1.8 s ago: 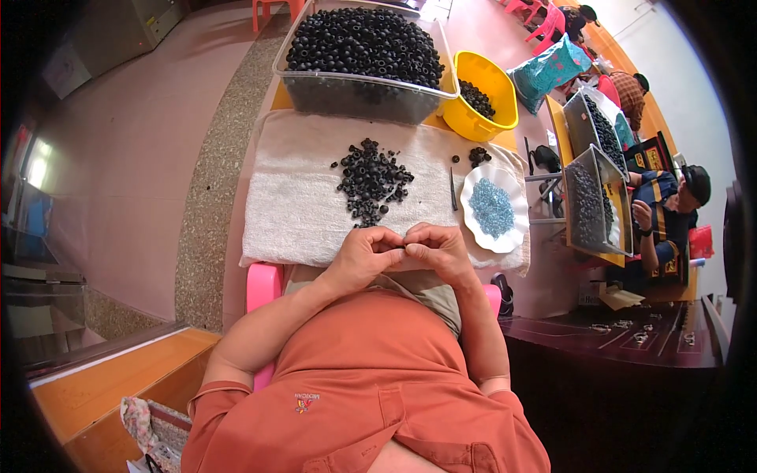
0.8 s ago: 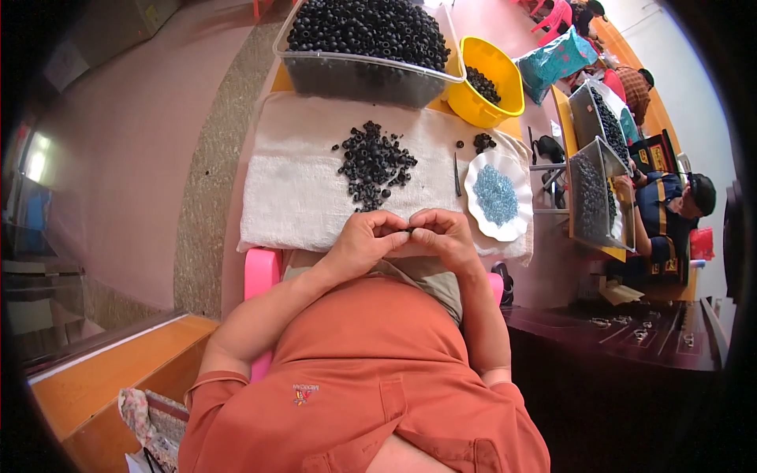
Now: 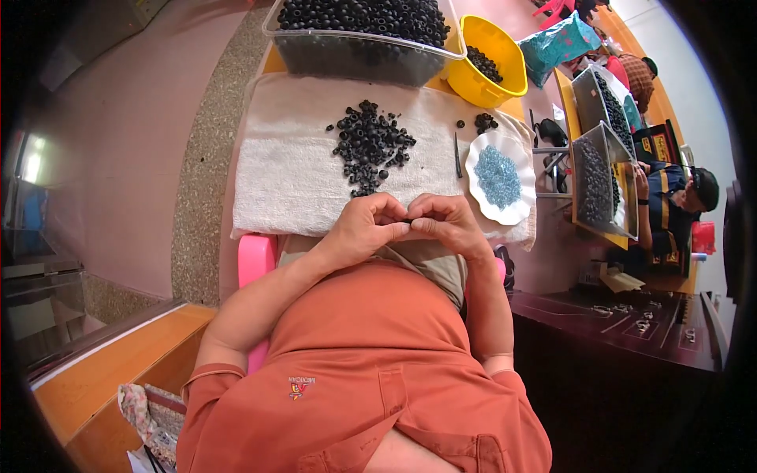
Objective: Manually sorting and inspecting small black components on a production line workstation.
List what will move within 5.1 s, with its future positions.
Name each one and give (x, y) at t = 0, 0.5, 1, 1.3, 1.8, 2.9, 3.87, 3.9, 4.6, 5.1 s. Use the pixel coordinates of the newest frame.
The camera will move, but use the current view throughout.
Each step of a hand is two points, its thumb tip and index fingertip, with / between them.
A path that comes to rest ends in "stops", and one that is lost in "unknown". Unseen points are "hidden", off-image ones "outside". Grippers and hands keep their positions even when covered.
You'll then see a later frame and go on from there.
round black plastic component: (408, 220) (412, 234) (407, 215) (407, 213) (409, 212) (408, 206) (404, 211) (405, 211) (405, 208) (455, 165)
left hand: (405, 227)/(405, 218) (408, 238)/(408, 221) (404, 221)/(399, 208) (403, 219)/(397, 206) (400, 212)/(396, 202) (397, 205)/(394, 198) (396, 208)/(392, 202) stops
right hand: (416, 225)/(412, 219) (418, 236)/(414, 233) (412, 221)/(406, 214) (412, 218)/(405, 211) (400, 228)/(400, 201) (403, 216)/(408, 192) (401, 218)/(409, 200) (401, 219)/(408, 201) (400, 218)/(408, 199) (448, 170)/(460, 153)

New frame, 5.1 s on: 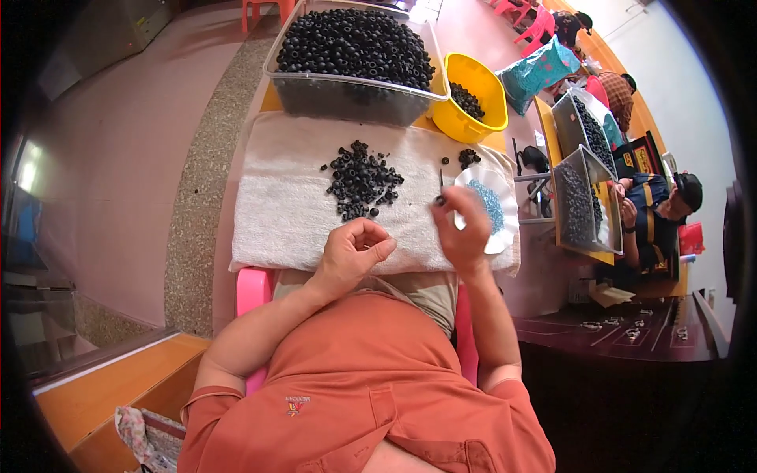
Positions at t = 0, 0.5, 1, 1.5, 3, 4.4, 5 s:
black plastic ring housing: hidden hidden hidden (370, 230) (388, 214) (392, 246) (392, 246)
left hand: (391, 245)/(387, 241) (396, 256)/(392, 250) (412, 311)/(407, 303) (411, 312)/(406, 306) (408, 280)/(402, 279) (389, 246)/(387, 243) (387, 246)/(385, 243)
right hand: (433, 206)/(444, 190) (464, 139)/(469, 128) (385, 234)/(384, 221) (376, 238)/(374, 226) (396, 223)/(392, 213) (397, 252)/(395, 240) (396, 252)/(392, 240)

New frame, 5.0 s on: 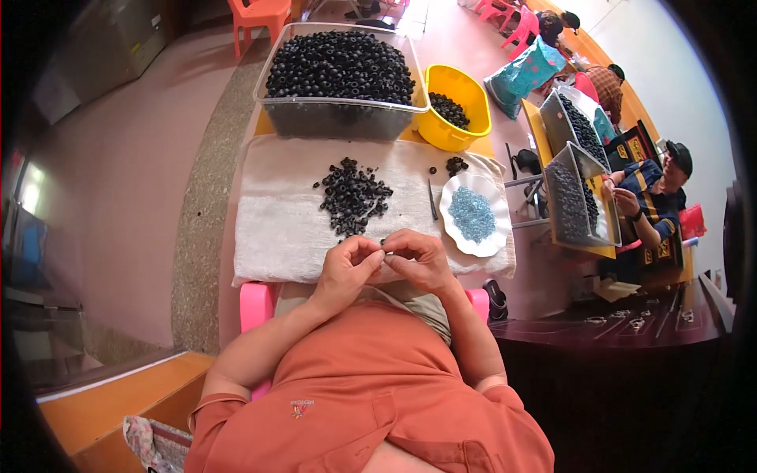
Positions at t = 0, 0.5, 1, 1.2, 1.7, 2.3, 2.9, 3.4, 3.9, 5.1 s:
black plastic ring housing: (386, 254) hidden hidden hidden hidden (376, 237) (382, 250) stops
left hand: (381, 255)/(379, 252) (363, 239)/(358, 227) (351, 229)/(346, 218) (350, 228)/(345, 218) (352, 230)/(348, 219) (366, 236)/(367, 231) (374, 251)/(370, 241) (373, 254)/(369, 243) (381, 260)/(378, 250) (383, 262)/(380, 253)
right hand: (390, 260)/(386, 249) (387, 235)/(385, 221) (379, 231)/(373, 220) (373, 229)/(367, 216) (376, 226)/(377, 212) (376, 248)/(374, 232) (380, 261)/(376, 243) (380, 263)/(380, 247) (472, 247)/(470, 238) (472, 258)/(479, 245)

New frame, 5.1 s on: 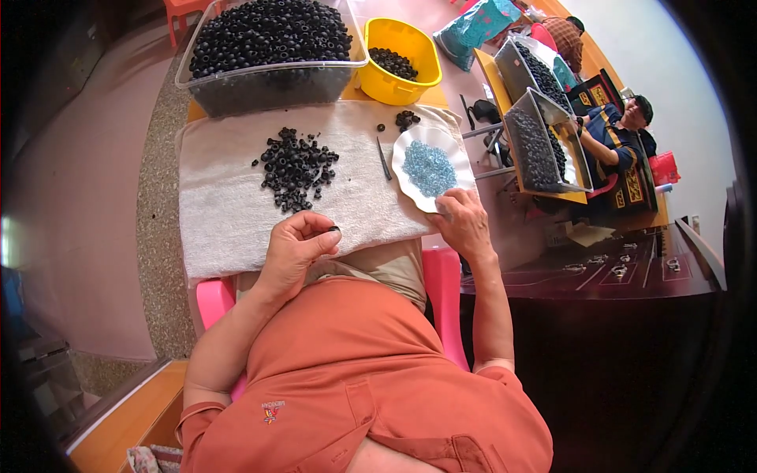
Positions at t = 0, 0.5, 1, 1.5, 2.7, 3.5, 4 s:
right hand: (435, 216)/(441, 201) (435, 215)/(440, 200) (422, 213)/(430, 195) (416, 212)/(424, 194) (422, 215)/(432, 198) (421, 214)/(430, 194) (419, 213)/(428, 191)

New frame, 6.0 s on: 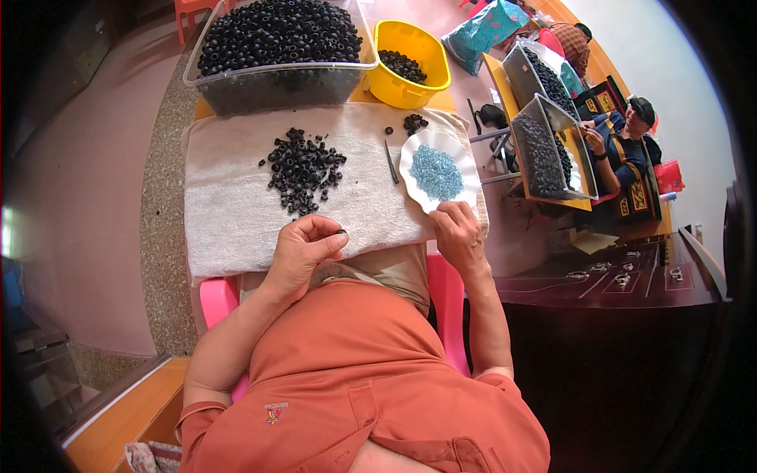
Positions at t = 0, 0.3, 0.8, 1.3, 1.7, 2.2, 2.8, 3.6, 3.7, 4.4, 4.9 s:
black plastic ring housing: (343, 232) (343, 231) (344, 231) (345, 233) (355, 230) (352, 235) (353, 236) (359, 248) (359, 247) (355, 238) (352, 232)
left hand: (342, 237)/(337, 231) (342, 236)/(337, 230) (343, 238)/(338, 229) (345, 242)/(343, 233) (346, 237)/(344, 228) (349, 240)/(349, 230) (350, 243)/(352, 234) (359, 255)/(353, 245) (358, 255)/(353, 244) (345, 237)/(341, 230) (348, 238)/(348, 228)
right hand: (438, 218)/(437, 216) (440, 215)/(439, 211) (433, 225)/(434, 223) outside (397, 305)/(387, 282) (368, 235)/(364, 233) (361, 232)/(358, 232) (364, 245)/(362, 246) (365, 247)/(362, 247) (356, 249)/(348, 227) (356, 191)/(349, 177)

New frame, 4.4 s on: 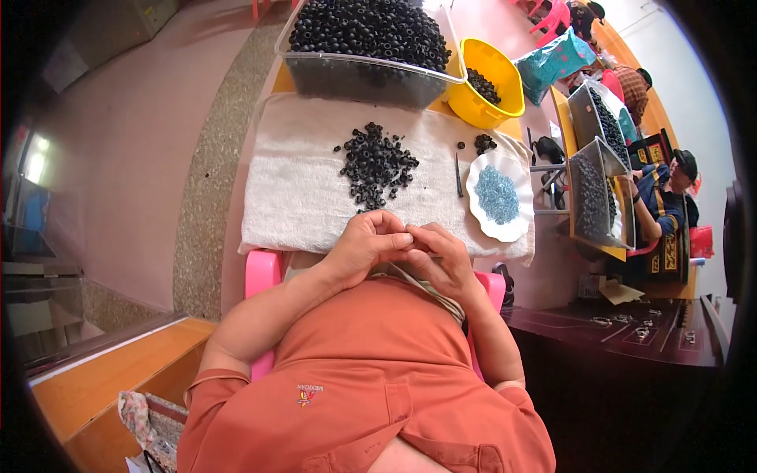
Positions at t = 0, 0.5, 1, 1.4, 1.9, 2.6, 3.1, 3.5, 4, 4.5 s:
small black plastic cap: hidden (407, 183) (406, 183) (407, 187) (417, 189) (426, 196) (430, 197) (429, 200) (425, 219) (418, 234)
right hand: (413, 252)/(411, 229) (422, 196)/(418, 182) (409, 191)/(412, 177) (411, 194)/(408, 181) (423, 196)/(417, 184) (430, 200)/(425, 191) (432, 203)/(426, 195) (431, 205)/(426, 201) (430, 215)/(428, 208) (423, 232)/(421, 225)

